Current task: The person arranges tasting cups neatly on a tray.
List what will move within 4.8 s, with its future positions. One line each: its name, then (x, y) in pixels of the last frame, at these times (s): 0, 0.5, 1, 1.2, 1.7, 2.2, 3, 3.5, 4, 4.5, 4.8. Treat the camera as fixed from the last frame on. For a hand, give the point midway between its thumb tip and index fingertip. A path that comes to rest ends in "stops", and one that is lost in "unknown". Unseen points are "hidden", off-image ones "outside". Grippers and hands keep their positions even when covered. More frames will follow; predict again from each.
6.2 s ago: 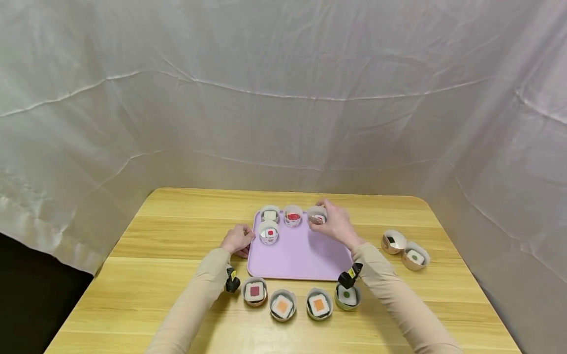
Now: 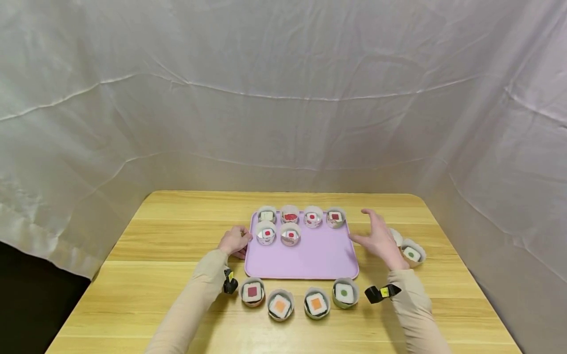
tasting cup with white rice ball and black seaweed patch: (396, 238) (396, 238) (396, 238) (396, 238) (388, 238) (388, 238) (387, 236) (387, 233) (386, 229) (383, 226) (379, 224)

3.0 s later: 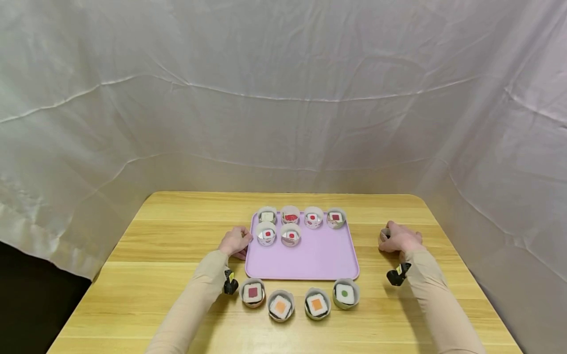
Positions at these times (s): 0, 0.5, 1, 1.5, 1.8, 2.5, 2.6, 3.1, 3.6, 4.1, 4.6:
tasting cup with white rice ball and black seaweed patch: (388, 237) (388, 234) (386, 230) (383, 227) (380, 225) (369, 224) (367, 224) (351, 227) (337, 228) (330, 230) (324, 231)
right hand: (387, 240) (387, 236) (382, 232) (379, 227) (377, 225) (365, 224) (362, 224) (348, 228) (335, 230) (326, 232) (321, 234)

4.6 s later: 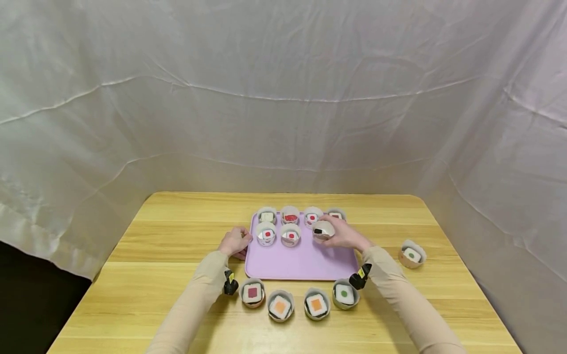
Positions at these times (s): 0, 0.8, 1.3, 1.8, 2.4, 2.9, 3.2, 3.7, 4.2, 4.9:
right hand: (321, 234) (318, 236) (317, 237) (317, 236) (317, 237) (316, 237) (317, 237) (325, 233) (343, 228) (379, 228)

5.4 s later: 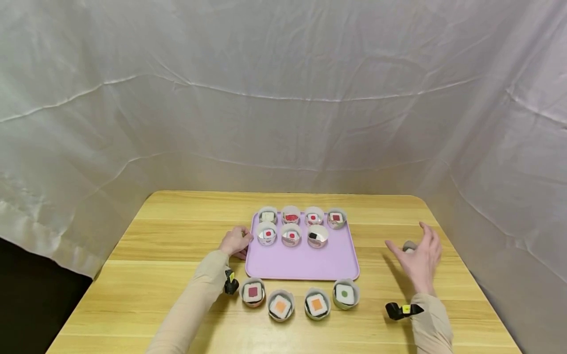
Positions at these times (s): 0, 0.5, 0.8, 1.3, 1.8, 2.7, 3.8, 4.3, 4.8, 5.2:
tasting cup with green-centered sushi piece: (411, 251) (411, 251) (411, 251) (412, 254) (413, 253) (408, 251) (374, 240) (357, 235) (347, 234) (344, 236)
right hand: (405, 232) (410, 237) (411, 239) (414, 247) (415, 248) (413, 244) (377, 230) (361, 226) (350, 226) (347, 228)

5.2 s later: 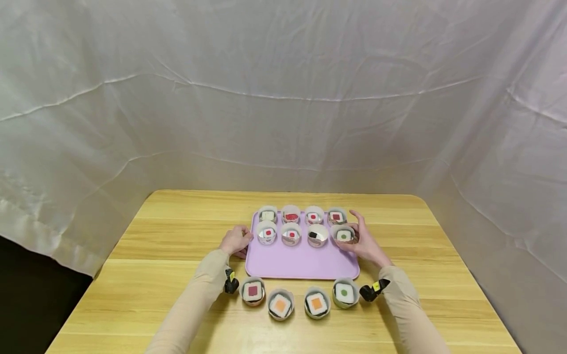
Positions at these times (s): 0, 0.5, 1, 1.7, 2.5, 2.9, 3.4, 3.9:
left hand: (254, 237) (253, 237) (254, 237) (254, 237) (254, 237) (254, 237) (250, 234) (253, 255)

